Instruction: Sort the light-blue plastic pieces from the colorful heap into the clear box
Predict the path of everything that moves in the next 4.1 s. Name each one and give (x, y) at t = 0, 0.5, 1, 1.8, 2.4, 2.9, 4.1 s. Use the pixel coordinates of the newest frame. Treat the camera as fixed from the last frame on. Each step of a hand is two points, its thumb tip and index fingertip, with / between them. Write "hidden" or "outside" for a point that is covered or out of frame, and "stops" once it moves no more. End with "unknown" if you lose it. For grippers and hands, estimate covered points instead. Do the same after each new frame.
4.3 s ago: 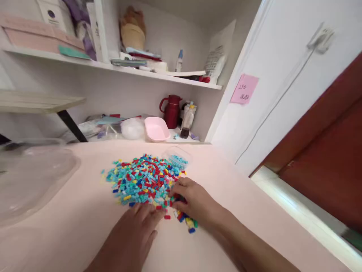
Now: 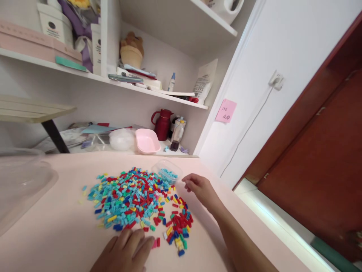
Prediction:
right hand: (186, 182)/(181, 183) (175, 200)/(165, 194) (172, 202)/(160, 201) (167, 211)/(156, 210) (167, 210)/(160, 208) (165, 212)/(155, 210) (171, 211)/(165, 205)

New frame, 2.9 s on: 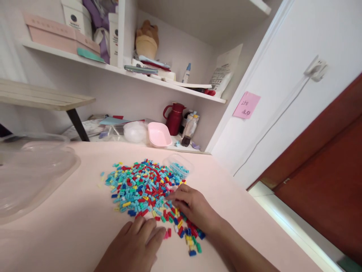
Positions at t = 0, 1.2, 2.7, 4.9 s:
right hand: (176, 204)/(167, 200) (183, 204)/(177, 197) (198, 176)/(192, 174) (188, 185)/(182, 184)

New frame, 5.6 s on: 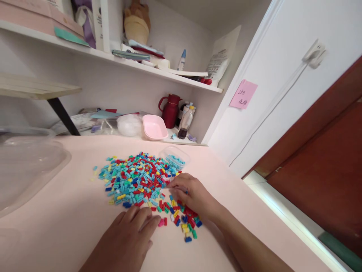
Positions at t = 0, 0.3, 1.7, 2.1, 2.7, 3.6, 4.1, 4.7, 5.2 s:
light-blue plastic piece: hidden hidden (170, 193) (184, 167) hidden hidden hidden hidden hidden
right hand: (177, 191)/(167, 189) (169, 197)/(163, 196) (176, 196)/(173, 194) (185, 168)/(183, 165) (174, 191)/(165, 190) (176, 197)/(168, 193) (186, 168)/(182, 163) (180, 182)/(172, 182) (172, 199)/(160, 203)

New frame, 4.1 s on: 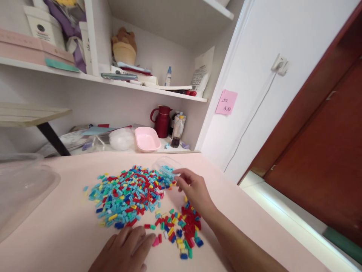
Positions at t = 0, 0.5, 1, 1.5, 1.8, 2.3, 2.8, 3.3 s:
light-blue plastic piece: hidden (156, 218) (156, 218) (153, 221) (155, 220) (180, 164) hidden hidden
right hand: (178, 180)/(173, 175) (172, 195)/(164, 195) (165, 213)/(154, 219) (159, 220)/(152, 221) (162, 221)/(155, 223) (186, 164)/(185, 159) (169, 202)/(161, 201) (167, 211)/(157, 203)

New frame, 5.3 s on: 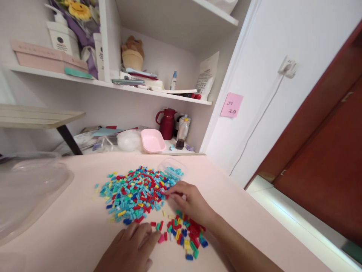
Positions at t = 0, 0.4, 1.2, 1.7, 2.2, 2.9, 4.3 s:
right hand: (174, 196)/(167, 195) (169, 208)/(160, 205) (175, 187)/(173, 185) (184, 180)/(179, 175) (174, 203)/(166, 197) (177, 194)/(168, 193) (174, 202)/(165, 200)

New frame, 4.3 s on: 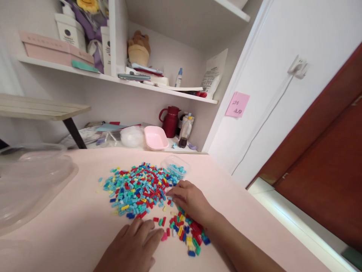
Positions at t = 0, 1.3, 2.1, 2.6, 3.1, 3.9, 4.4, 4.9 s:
light-blue plastic piece: (170, 202) (170, 202) (172, 203) (181, 178) hidden hidden hidden hidden
light-blue plastic piece: hidden hidden hidden hidden hidden (167, 203) (178, 178) (182, 171)
right hand: (176, 199)/(167, 196) (188, 173)/(182, 171) (174, 207)/(172, 203) (183, 181)/(180, 180) (182, 185)/(175, 182) (172, 205)/(169, 205) (181, 181)/(178, 180) (188, 176)/(182, 173)

